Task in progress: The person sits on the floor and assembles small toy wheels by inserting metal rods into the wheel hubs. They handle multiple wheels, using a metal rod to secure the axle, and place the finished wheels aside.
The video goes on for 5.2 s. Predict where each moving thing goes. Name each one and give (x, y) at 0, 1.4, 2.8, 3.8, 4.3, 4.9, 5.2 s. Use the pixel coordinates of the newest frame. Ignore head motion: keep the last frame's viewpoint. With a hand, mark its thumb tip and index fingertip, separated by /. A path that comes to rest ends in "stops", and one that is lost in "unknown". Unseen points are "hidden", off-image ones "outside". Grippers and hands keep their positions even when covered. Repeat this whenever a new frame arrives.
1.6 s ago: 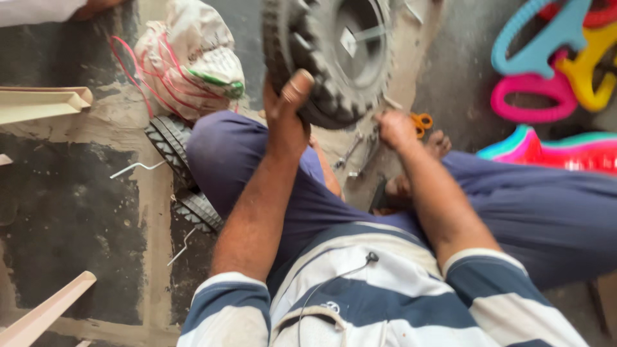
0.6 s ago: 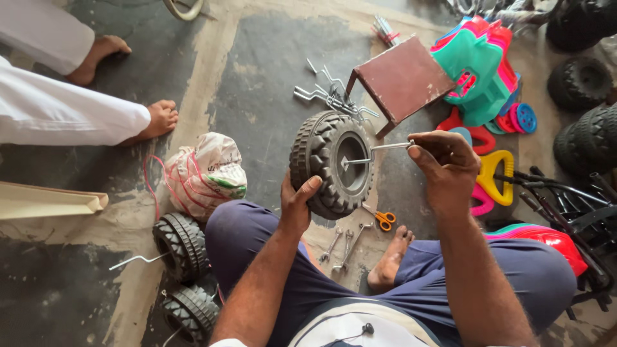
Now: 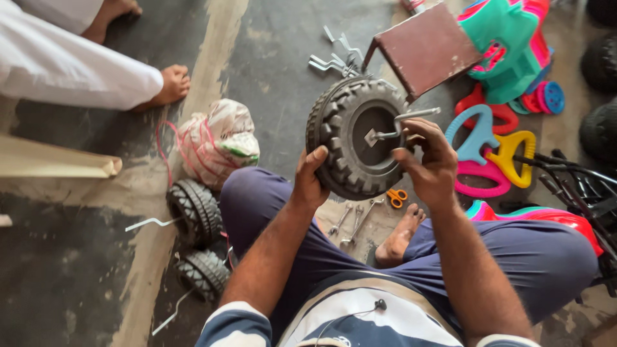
black toy wheel with bent metal axle: (359, 137) (364, 124) (207, 190) (219, 193) (213, 191) (230, 185) (232, 177)
silver open-end wrench: (356, 220) (356, 220) (356, 220) (244, 201) (258, 215) (231, 231) (226, 201)
left hand: (320, 148)/(336, 131) (326, 148)/(339, 122) (174, 218)/(183, 174) (200, 214)/(199, 157) (198, 209)/(199, 162) (233, 221)/(210, 165) (228, 196)/(198, 147)
right hand: (395, 152)/(408, 126) (379, 132)/(385, 122) (351, 177)/(341, 179) (285, 153)/(269, 155) (279, 248)/(270, 235) (260, 198)/(260, 187) (255, 131)/(263, 136)

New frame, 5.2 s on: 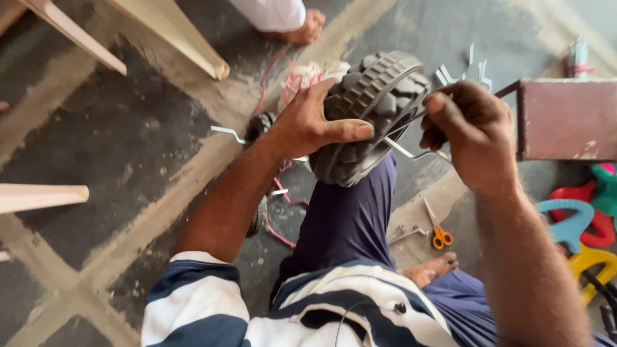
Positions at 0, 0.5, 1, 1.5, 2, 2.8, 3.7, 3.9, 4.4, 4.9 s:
black toy wheel with bent metal axle: (371, 120) (366, 120) (374, 117) (378, 124) (383, 127) (374, 121) (374, 119) (374, 121) (385, 121) (384, 115)
silver open-end wrench: (413, 120) (507, 124) (429, 154) (399, 151) (412, 153) (417, 143) (377, 165) (412, 157) (410, 148) (382, 160)
left hand: (366, 130)/(357, 78) (345, 114)/(363, 69) (388, 127)/(373, 47) (406, 110)/(388, 57) (406, 115)/(404, 74) (388, 91)/(379, 58) (378, 92)/(368, 58) (382, 95)/(374, 61) (397, 107)/(389, 67) (378, 93)/(372, 59)
right hand: (432, 92)/(427, 102) (524, 165)/(527, 153) (441, 162)/(436, 151) (421, 156)/(412, 144) (409, 158)/(444, 152) (416, 146)/(443, 146) (383, 168)/(379, 176) (402, 158)/(429, 167) (408, 149)/(440, 143) (388, 159)/(387, 172)

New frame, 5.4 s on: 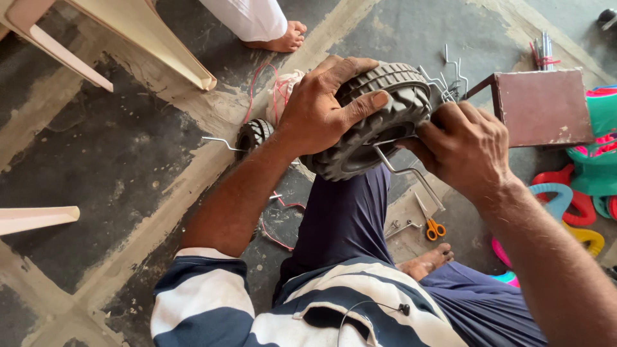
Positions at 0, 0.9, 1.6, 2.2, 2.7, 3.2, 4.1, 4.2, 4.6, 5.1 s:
black toy wheel with bent metal axle: (368, 121) (368, 107) (362, 125) (362, 120) (366, 117) (365, 116) (370, 114) (372, 117) (373, 116) (378, 110)
silver open-end wrench: (397, 141) (385, 147) (389, 143) (385, 144) (393, 143) (390, 150) (403, 132) (398, 138) stops
left hand: (384, 99)/(375, 65) (365, 97)/(357, 65) (382, 99)/(368, 65) (384, 97)/(370, 62) (379, 102)/(370, 62) (370, 102)/(360, 65) (387, 87)/(375, 54) (393, 92)/(380, 56) (395, 94)/(384, 57) (388, 94)/(379, 56)
right hand: (400, 144)/(424, 132) (389, 144)/(390, 151) (392, 138)/(420, 142) (407, 134)/(422, 141) (388, 143)/(430, 133) (387, 140)/(392, 141) (402, 137)/(432, 132) (397, 140)/(428, 136) (394, 133)/(428, 130) (391, 139)/(426, 125)

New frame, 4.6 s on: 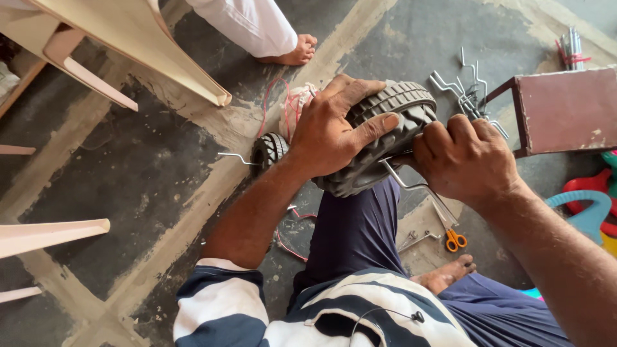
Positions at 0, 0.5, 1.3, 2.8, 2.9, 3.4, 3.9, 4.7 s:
black toy wheel with bent metal axle: (376, 139) (380, 133) (368, 142) (329, 138) (329, 138) (330, 144) stops
silver open-end wrench: (403, 154) (408, 152) (421, 148) (396, 240) (396, 240) (396, 240) hidden hidden
small metal nut: hidden hidden hidden (444, 206) (434, 202) (380, 180) (348, 163) hidden
left hand: (396, 119)/(384, 83) (388, 119)/(379, 82) (366, 125)/(354, 85) (308, 132)/(300, 95) (309, 137)/(308, 99) (318, 145)/(316, 106) (313, 138)/(313, 104) (306, 144)/(307, 112)
right hand: (399, 152)/(433, 148) (398, 157)/(432, 141) (417, 155)/(447, 159) (436, 212)/(455, 201) (429, 202)/(444, 192) (376, 180)/(387, 168) (340, 182)/(361, 152) (351, 175)/(364, 166)

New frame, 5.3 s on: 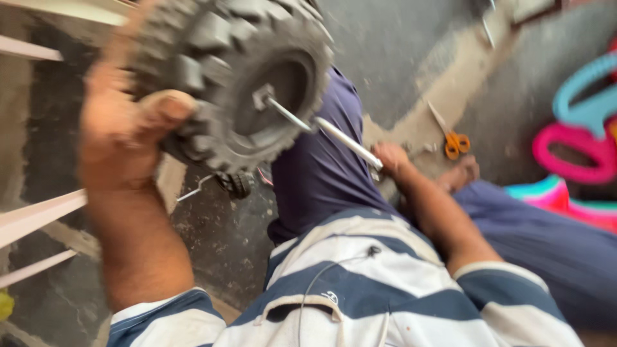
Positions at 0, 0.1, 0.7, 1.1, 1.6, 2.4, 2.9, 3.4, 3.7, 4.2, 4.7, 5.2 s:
black toy wheel with bent metal axle: (236, 77) (246, 73) (265, 106) (271, 110) (264, 109) (285, 98) (287, 95) (284, 98) (276, 92) (290, 86) (283, 92) (276, 96)
silver open-end wrench: hidden hidden (391, 74) (351, 98) (363, 97) (365, 91) (344, 99) (354, 102) (374, 77) (373, 78) (373, 82) (367, 95)
left hand: (181, 107)/(157, 9) (202, 117)/(175, 13) (258, 109)/(226, 5) (270, 115)/(241, 12) (249, 116)/(231, 27) (281, 87)/(258, 2) (297, 80)/outside (291, 87)/outside (272, 87)/(257, 4) (277, 70)/outside (264, 71)/(252, 3) (261, 76)/(246, 9)
right hand: (372, 161)/(373, 158) (371, 163)/(373, 164) (422, 78)/(402, 70) (378, 98)/(340, 88) (362, 104)/(388, 115) (364, 102)/(401, 85) (362, 80)/(369, 80) (376, 87)/(409, 92) (363, 90)/(414, 70) (372, 91)/(406, 67) (373, 84)/(402, 78) (372, 99)/(386, 103)

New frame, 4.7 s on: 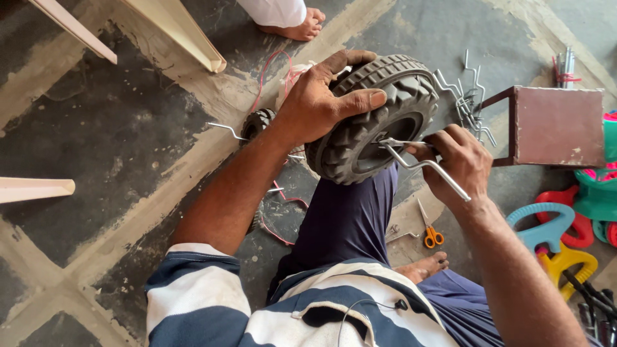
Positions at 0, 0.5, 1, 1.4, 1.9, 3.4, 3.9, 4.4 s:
black toy wheel with bent metal axle: (372, 120) (369, 119) (375, 118) (379, 114) (363, 101) (203, 161) hidden hidden
silver open-end wrench: (410, 144) (400, 152) (395, 153) (393, 153) (430, 137) (395, 250) stops
left hand: (379, 99)/(373, 61) (377, 101)/(371, 62) (370, 109)/(367, 67) (367, 105)/(365, 66) (338, 80)/(331, 40) (223, 142)/(181, 130) (332, 88)/(323, 66) (460, 176)/(461, 156)
right hand: (409, 145)/(429, 148) (404, 155)/(411, 162) (394, 152)/(399, 162) (395, 150)/(392, 172) (440, 153)/(435, 164) (420, 243)/(427, 225) (433, 244)/(440, 239) (418, 203)/(427, 194)

